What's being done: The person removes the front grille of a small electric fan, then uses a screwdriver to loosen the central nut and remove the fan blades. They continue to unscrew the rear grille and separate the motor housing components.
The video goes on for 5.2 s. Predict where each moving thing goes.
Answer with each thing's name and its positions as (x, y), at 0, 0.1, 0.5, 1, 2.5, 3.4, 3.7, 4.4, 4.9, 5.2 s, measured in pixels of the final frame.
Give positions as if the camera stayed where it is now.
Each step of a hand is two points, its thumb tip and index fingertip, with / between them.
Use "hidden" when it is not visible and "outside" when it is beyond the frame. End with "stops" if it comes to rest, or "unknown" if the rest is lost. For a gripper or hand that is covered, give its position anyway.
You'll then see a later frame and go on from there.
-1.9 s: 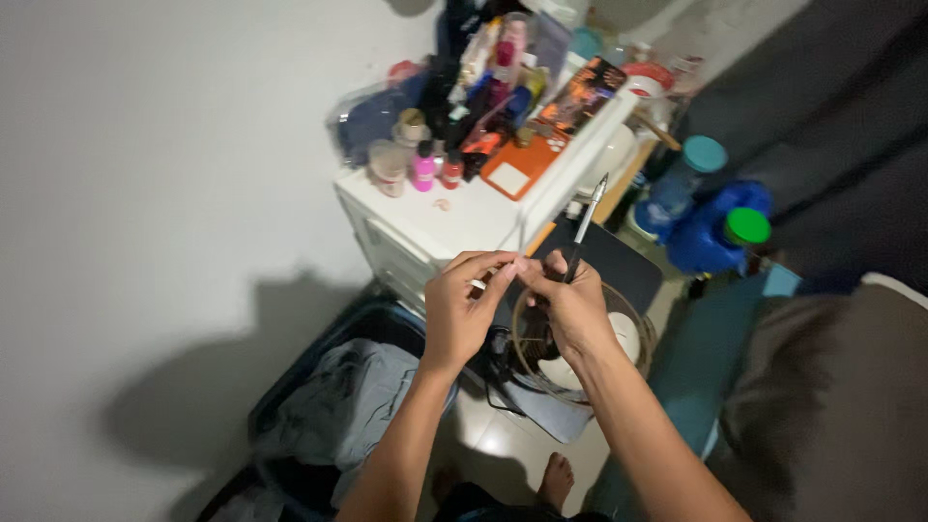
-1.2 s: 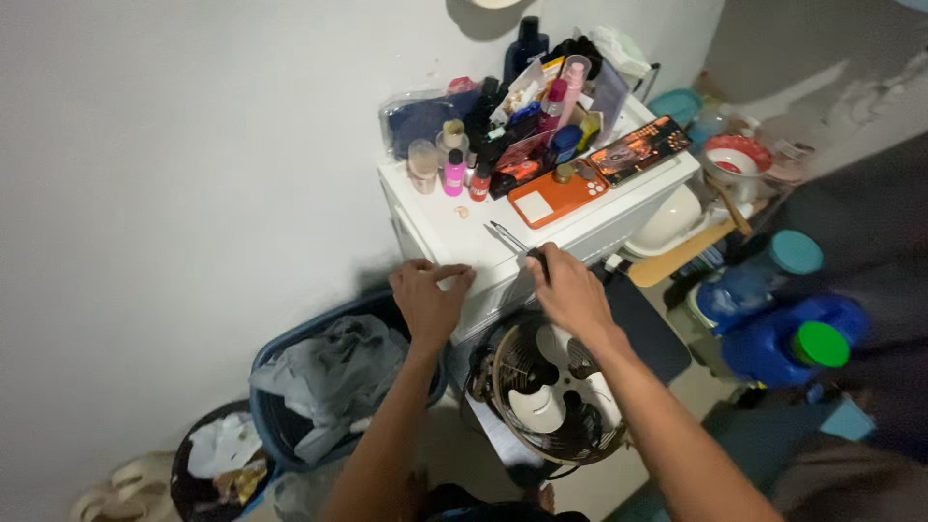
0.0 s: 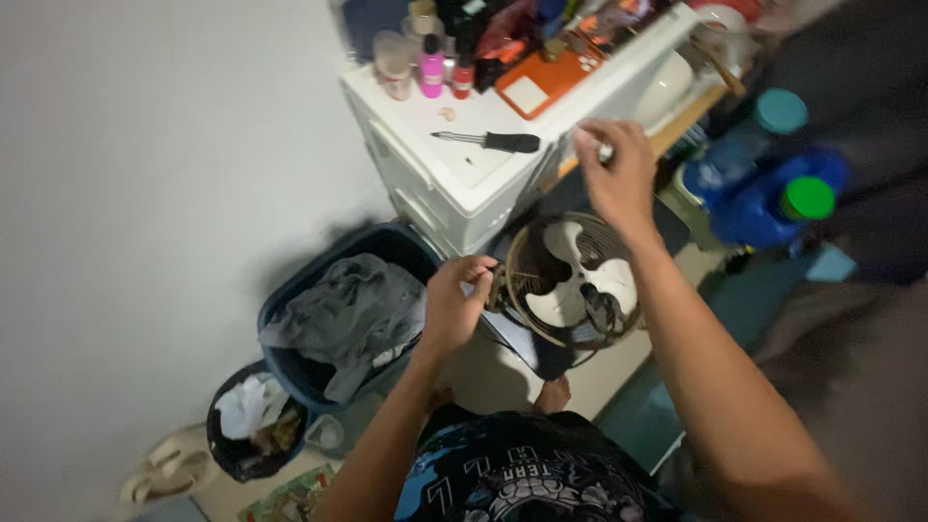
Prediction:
left hand: (488, 274)/(489, 260) (505, 280)/(507, 270) (583, 299)/(579, 255) (592, 280)/(567, 270) (600, 273)/(589, 275) (604, 265)/(599, 286) (597, 270)/(593, 293) (528, 272)/(522, 252) (531, 229)/(525, 230) (565, 235)/(577, 228)
right hand: (579, 140)/(588, 130) (625, 176)/(632, 173) (622, 297)/(660, 271) (586, 292)/(666, 268) (591, 296)/(648, 290) (589, 303)/(649, 295) (588, 296)/(647, 294) (612, 329)/(632, 325) (609, 346)/(625, 350) (606, 336)/(613, 344)

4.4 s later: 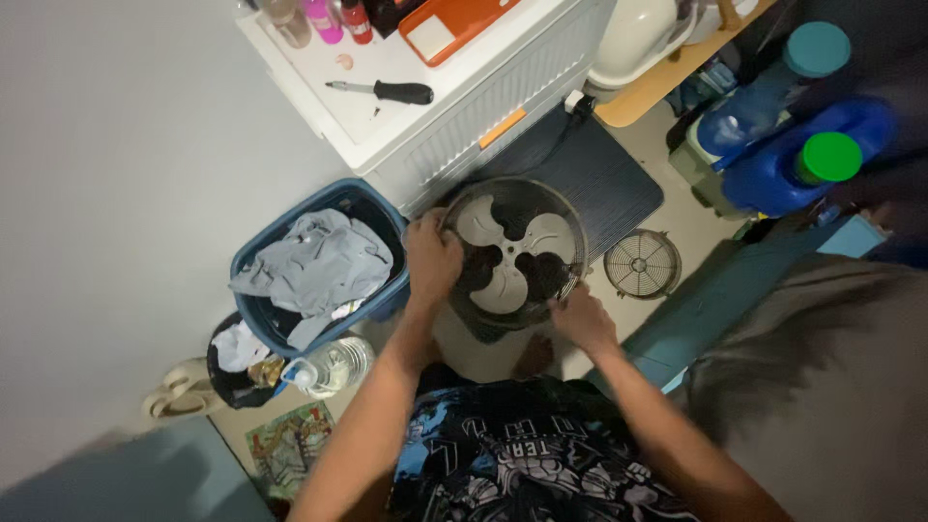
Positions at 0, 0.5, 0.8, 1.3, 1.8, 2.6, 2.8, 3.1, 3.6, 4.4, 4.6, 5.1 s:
small metal electric fan: (512, 252) (513, 251) (514, 249) (512, 249) (514, 252) (505, 248) (507, 248) (508, 252) (536, 226) (518, 237) (517, 241) (506, 234)
left hand: (447, 232)/(443, 211) (463, 186)/(464, 186) (483, 194)/(500, 186) (474, 229)/(495, 211) (479, 220)/(487, 199) (484, 220)/(499, 182) (505, 232)/(519, 195) (509, 231)/(516, 207) (500, 276)/(535, 233) (481, 294)/(486, 282) (481, 296)/(487, 281) (462, 269)/(460, 251)
right hand: (549, 294)/(578, 291) (546, 312)/(565, 316) (545, 300)/(554, 309) (546, 284)/(555, 297) (568, 305)/(567, 305) (597, 262)/(604, 262) (584, 260)/(590, 258) (607, 242)/(600, 252) (635, 247)/(627, 260) (603, 261)/(602, 258) (576, 249)/(576, 243) (516, 163)/(512, 158)

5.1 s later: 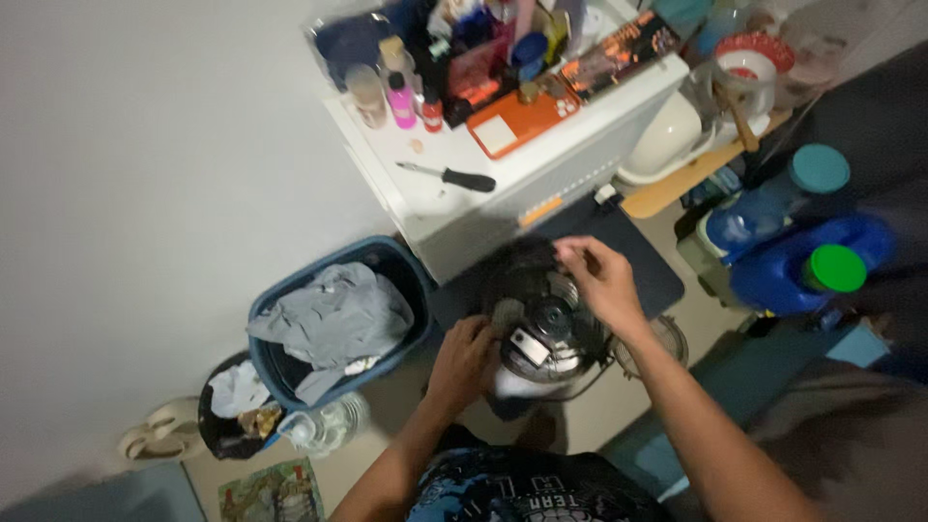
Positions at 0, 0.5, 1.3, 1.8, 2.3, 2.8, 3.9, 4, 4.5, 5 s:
black-handled screwdriver: (447, 175) (452, 176) (596, 379) (581, 368) (579, 369) (577, 366) (567, 354) (562, 350) (574, 353) (573, 357)
small metal electric fan: (547, 319) (501, 310) (540, 306) stops
left hand: (497, 347)/(498, 330) (444, 297)/(445, 289) (512, 351)/(525, 332) (534, 368)/(556, 325) (534, 367)/(555, 328) (533, 368)/(556, 328) (536, 369)/(552, 310) stops
right hand: (563, 254)/(558, 249) (459, 183)/(458, 163) (602, 390)/(612, 386) (583, 373)/(589, 368) (583, 379)/(589, 372) (582, 376)/(590, 370) (570, 367)/(579, 376) stops

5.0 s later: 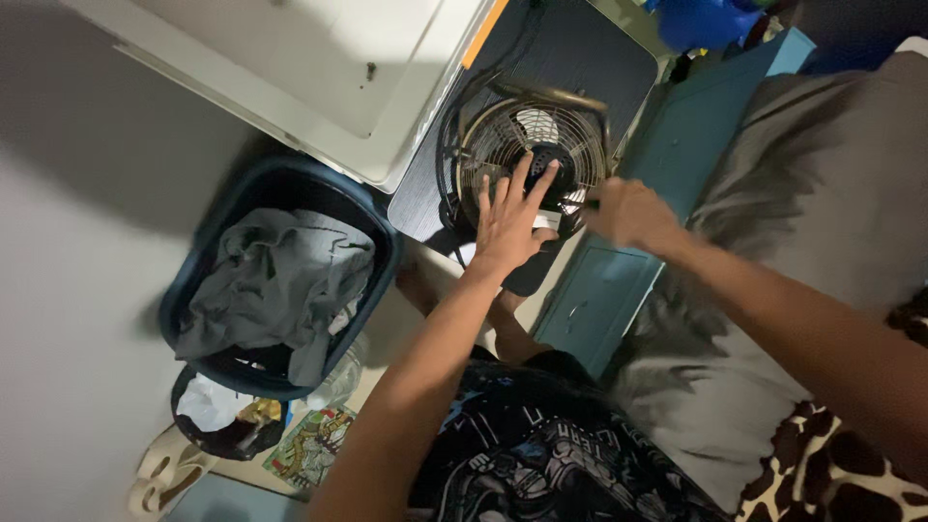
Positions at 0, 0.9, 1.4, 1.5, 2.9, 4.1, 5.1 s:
black-handled screwdriver: (587, 204) (584, 205) (633, 171) (626, 165) (586, 154) (595, 158) (587, 154)
small metal electric fan: (532, 165) (527, 166) (546, 169) (550, 171) (535, 173) stops
left hand: (552, 236)/(555, 162) (551, 237)/(553, 161) (571, 228)/(557, 159) (579, 215)/(564, 150) (571, 196)/(555, 143) (576, 196)/(558, 141) (569, 192)/(560, 140)
right hand: (591, 216)/(599, 214) (598, 220)/(594, 209) (634, 172)/(621, 163) (633, 170)/(618, 161) (598, 160)/(603, 146) (590, 160)/(616, 167) (604, 168)/(613, 163)

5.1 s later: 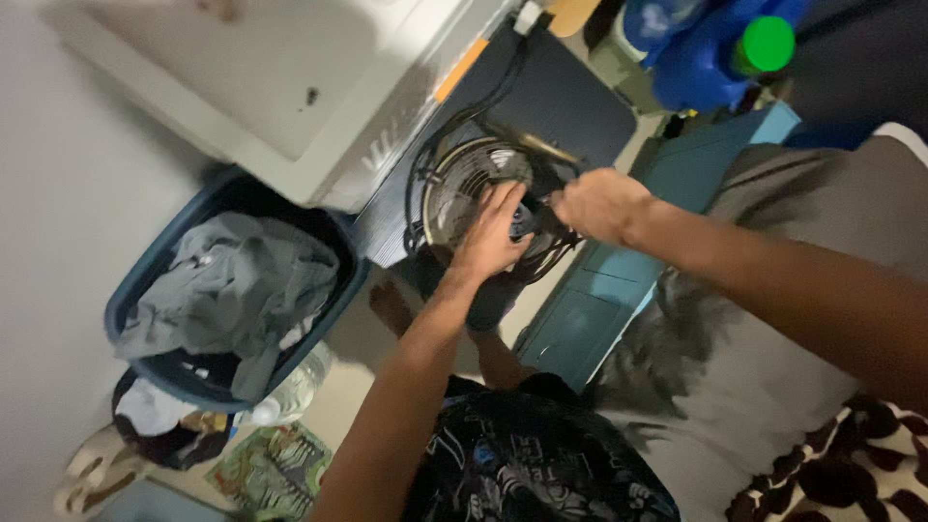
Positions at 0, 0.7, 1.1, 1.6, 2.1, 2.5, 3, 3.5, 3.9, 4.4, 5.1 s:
black-handled screwdriver: (552, 200) (553, 206) (535, 206) (553, 178) (528, 185) (523, 187) (524, 185) (516, 184) stops
left hand: (530, 236)/(525, 184) (529, 238)/(523, 185) (530, 238)/(521, 185) (524, 233)/(478, 172) (524, 238)/(495, 186) (525, 238)/(497, 182) (525, 237)/(498, 188) stops
right hand: (568, 217)/(577, 212) (558, 212)/(573, 226) (563, 217)/(571, 222) (558, 184)/(548, 175) (531, 193)/(525, 184) (528, 188)/(528, 184) (526, 187)/(524, 181) (524, 194)/(518, 186) (519, 195)/(521, 192) (524, 193)/(517, 186) (520, 195)/(525, 189)

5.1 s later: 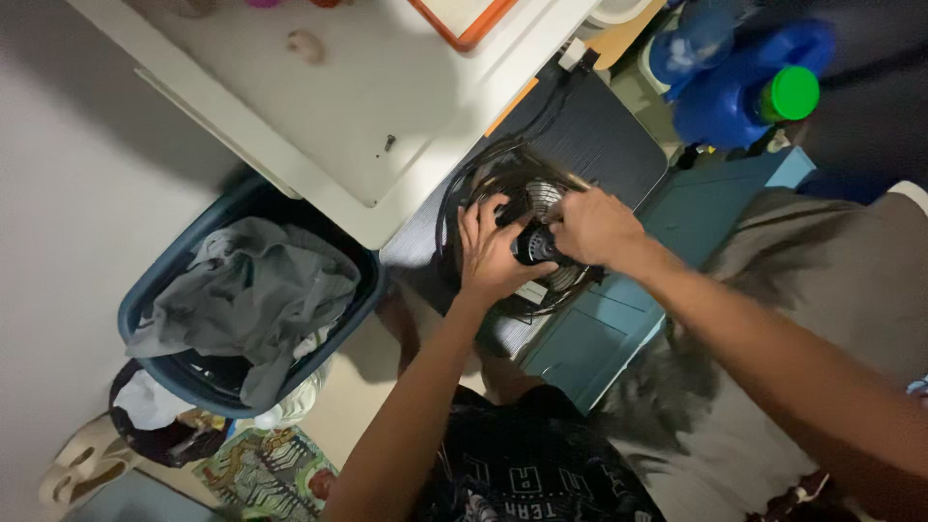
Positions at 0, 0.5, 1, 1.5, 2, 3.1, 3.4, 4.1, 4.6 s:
black-handled screwdriver: (552, 219) (556, 213) (561, 213) (555, 220) (569, 235) (533, 266) (531, 267) (528, 261) hidden
left hand: (556, 271)/(529, 224) (554, 271)/(532, 222) (555, 272)/(532, 219) (554, 274)/(529, 219) (539, 291)/(507, 240) (533, 302)/(503, 261) (532, 300)/(502, 261) (537, 304)/(503, 263) (541, 304)/(505, 257)
right hand: (558, 230)/(562, 223) (569, 235)/(577, 221) (559, 216)/(583, 210) (558, 229)/(573, 225) (568, 251)/(560, 233) (536, 275)/(535, 263) (535, 278)/(533, 264) (546, 281)/(550, 265) (540, 293)/(542, 280)

